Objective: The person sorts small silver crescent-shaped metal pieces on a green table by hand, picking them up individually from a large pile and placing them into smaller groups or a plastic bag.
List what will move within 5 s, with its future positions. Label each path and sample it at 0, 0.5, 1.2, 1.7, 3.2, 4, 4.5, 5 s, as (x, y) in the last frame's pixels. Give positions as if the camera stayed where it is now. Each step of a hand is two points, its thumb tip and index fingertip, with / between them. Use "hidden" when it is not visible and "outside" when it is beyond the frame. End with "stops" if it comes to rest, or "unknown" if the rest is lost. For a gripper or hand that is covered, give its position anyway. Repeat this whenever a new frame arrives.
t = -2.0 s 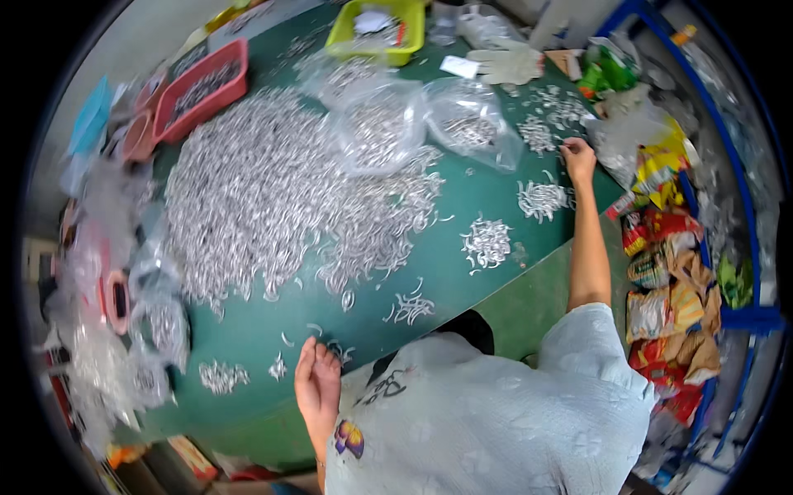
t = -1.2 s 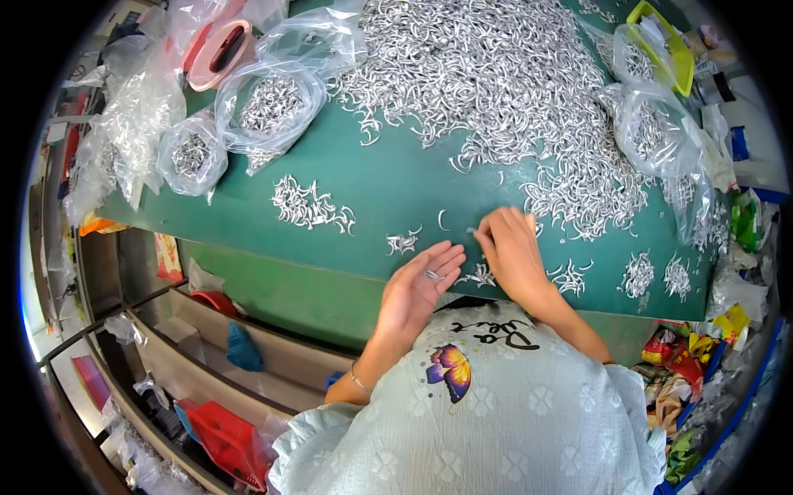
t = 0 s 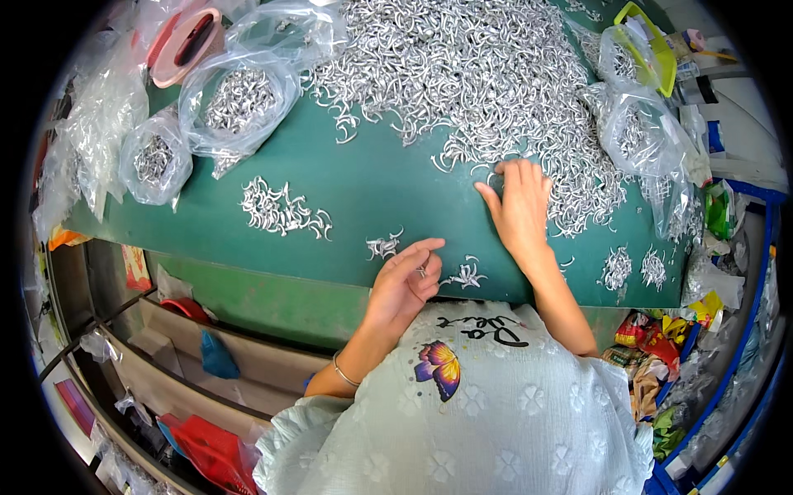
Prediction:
small cluster of silver crescent pieces: (383, 246) (383, 246) (347, 233) hidden (344, 241) stops
few silver crescent pieces: (421, 271) (392, 305) (351, 282) hidden hidden hidden hidden hidden
few silver crescent pieces: hidden hidden hidden hidden hidden (442, 299) (479, 292) (488, 287)
left hand: (425, 250)/(441, 241) (393, 276)/(414, 277) (339, 260)/(350, 240) (510, 65)/(518, 57) (445, 285)/(433, 276) (474, 295)/(475, 277) (472, 263)/(501, 266) (482, 268)/(508, 259)
right hand: (487, 180)/(499, 174) (418, 242)/(417, 226) (362, 236)/(351, 214) (473, 170)/(468, 147) (476, 282)/(477, 256) (510, 261)/(520, 243) (513, 257)/(520, 248) (519, 238)/(523, 217)

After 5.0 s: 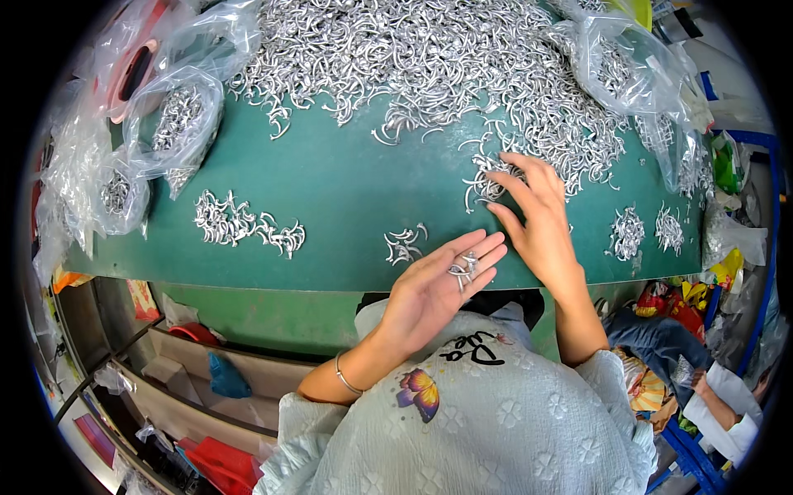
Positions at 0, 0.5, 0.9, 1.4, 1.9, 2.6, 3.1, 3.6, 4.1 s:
few silver crescent pieces: (463, 269) (459, 279) (454, 285) (449, 309) (452, 312) (422, 305) (435, 303) (427, 310) (414, 307)
silver crescent piece: hidden hidden hidden hidden hidden hidden hidden (343, 235) (318, 222)
left hand: (449, 246)/(486, 232) (455, 259)/(477, 235) (457, 259)/(479, 250) (461, 284)/(486, 283) (458, 284)/(485, 280) (428, 281)/(450, 291) (442, 278)/(466, 289) (434, 282)/(458, 294) (417, 279)/(441, 288)
right hand: (497, 205)/(496, 178) (500, 251)/(503, 241) (582, 234)/(581, 224) (378, 229)/(366, 220) (502, 184)/(507, 141) (349, 227)/(352, 219) (420, 202)/(420, 187) (346, 243)/(349, 233) (325, 222)/(329, 220)

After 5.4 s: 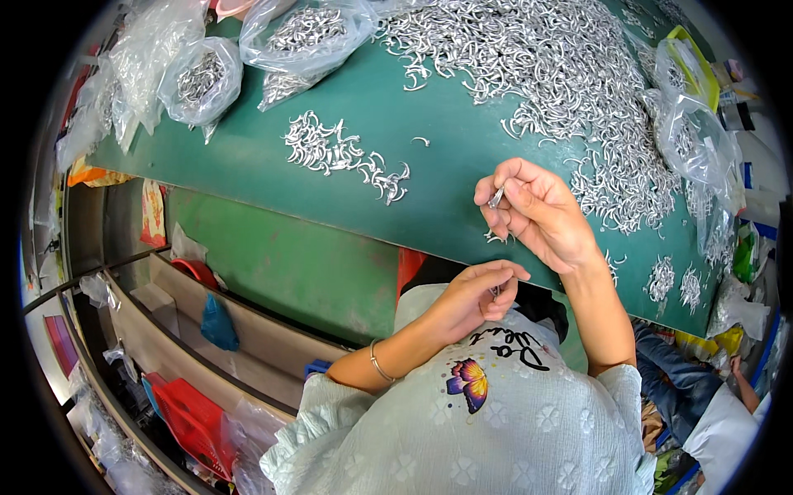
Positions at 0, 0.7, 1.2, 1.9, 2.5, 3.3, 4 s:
small bunch of silver crescent pieces: (612, 266) (612, 266) (612, 266) (612, 266) (612, 266) (612, 266) (594, 269)
few silver crescent pieces: hidden (497, 289) (492, 289) (511, 284) (554, 279) (574, 274) hidden
silver crescent piece: (497, 197) (427, 162) (432, 174) hidden hidden hidden hidden
right hand: (511, 178)/(496, 185) (435, 157)/(426, 161) (436, 166)/(440, 161) (608, 234)/(608, 219) (648, 281)/(653, 273) (574, 282)/(580, 268) (591, 277)/(605, 249)

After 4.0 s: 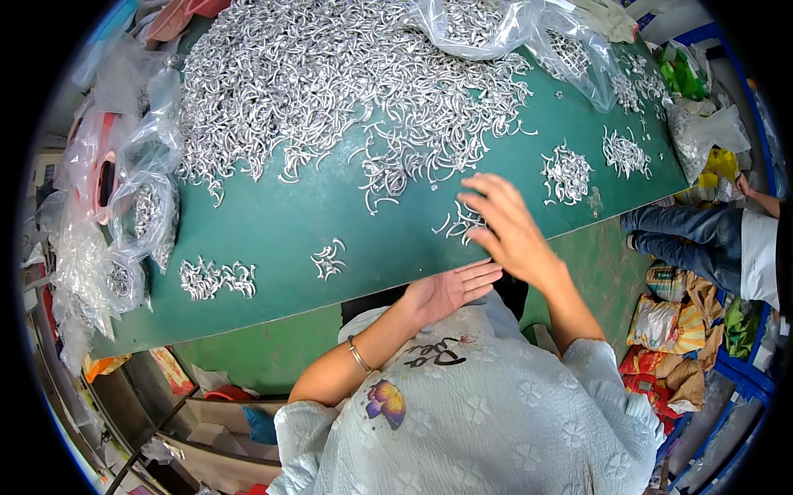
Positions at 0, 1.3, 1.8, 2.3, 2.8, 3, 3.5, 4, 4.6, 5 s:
small bunch of silver crescent pieces: (466, 224) (470, 277) (493, 290) (499, 238) (512, 235) (519, 229) (551, 199) (582, 132) outside hidden
bunch of silver crescent pieces: (624, 153) (624, 153) (624, 153) (624, 153) (617, 150) (619, 150) (641, 152) (608, 123) outside hidden
left hand: (453, 246)/(486, 255) (478, 258)/(491, 271) (509, 259)/(511, 292) (503, 211)/(519, 213) (519, 211)/(532, 214) (527, 205)/(539, 208) (564, 176)/(574, 182) (564, 102)/(583, 103) outside outside
right hand: (474, 232)/(464, 197) (580, 224)/(597, 210) (592, 200)/(598, 188) (599, 174)/(652, 161) (588, 153)/(612, 136) (596, 148)/(609, 137) (627, 138)/(627, 133) (619, 100)/(607, 90) outside outside

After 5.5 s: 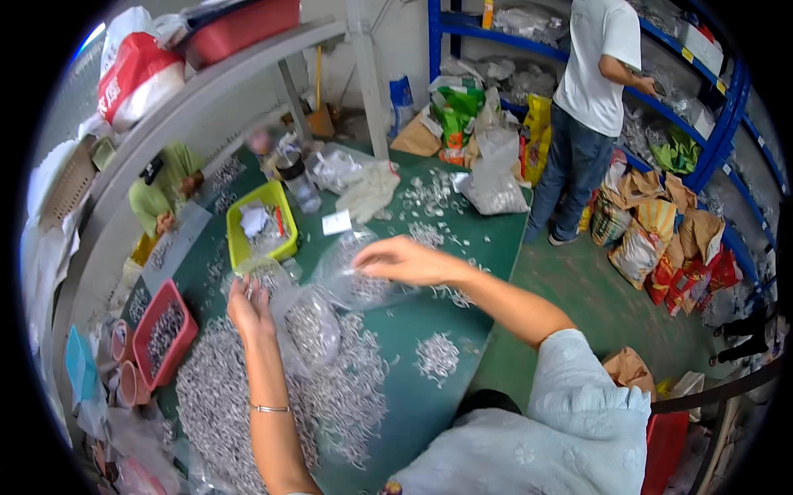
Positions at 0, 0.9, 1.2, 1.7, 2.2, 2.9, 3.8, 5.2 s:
small handful of silver crescent pieces: (456, 295) (456, 295) (456, 295) (453, 298) (472, 315) hidden (465, 404) (425, 412)
left hand: (243, 276)/(246, 271) (488, 374)/(492, 364) (489, 364)/(492, 354) (480, 354)/(492, 344) (480, 347)/(496, 336) (467, 340)/(487, 321) (458, 373)/(472, 395) (418, 387)/(427, 404)
right hand: (366, 270)/(357, 264) (467, 254)/(467, 248) (473, 267)/(470, 257) (451, 303)/(438, 284) (463, 333)/(443, 317) (483, 349)/(474, 342) (488, 236)/(489, 227) (472, 236)/(474, 232)

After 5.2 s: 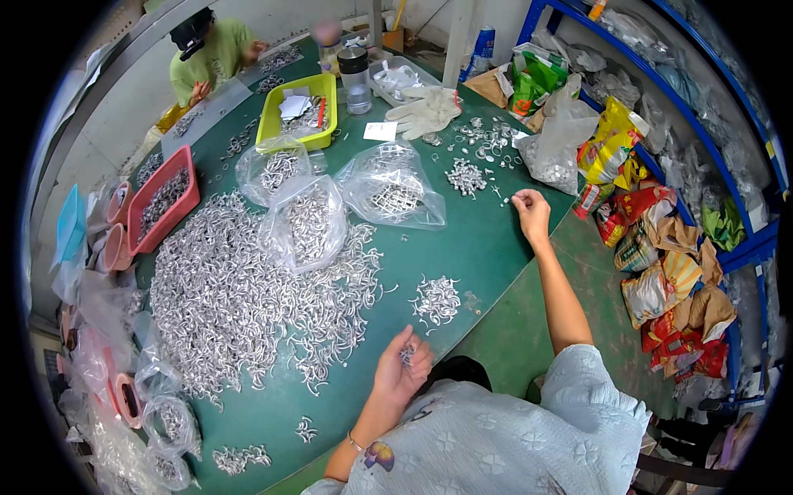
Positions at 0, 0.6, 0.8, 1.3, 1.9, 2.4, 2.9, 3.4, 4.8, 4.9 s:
small handful of silver crescent pieces: (406, 355) (404, 355) (404, 354) (370, 348) (246, 228) (258, 199) hidden hidden hidden hidden
small silver metal piece: (509, 199) (505, 191) (513, 173) hidden hidden hidden hidden hidden hidden hidden
left hand: (407, 326)/(410, 347) (403, 327)/(406, 347) (402, 326)/(406, 346) (362, 320)/(372, 321) (221, 219)/(240, 192) (234, 190)/(259, 171) (240, 154)/(255, 154) (266, 333)/(263, 316) (338, 430)/(326, 406) (349, 428)/(338, 402)
right hand: (512, 197)/(515, 193) (512, 190)/(505, 182) (514, 178)/(511, 172) (509, 193)/(507, 187) (521, 215)/(517, 212) (522, 217)/(519, 216) (523, 216)/(520, 214) (481, 229)/(480, 221) (402, 349)/(394, 346) (434, 320)/(427, 314)

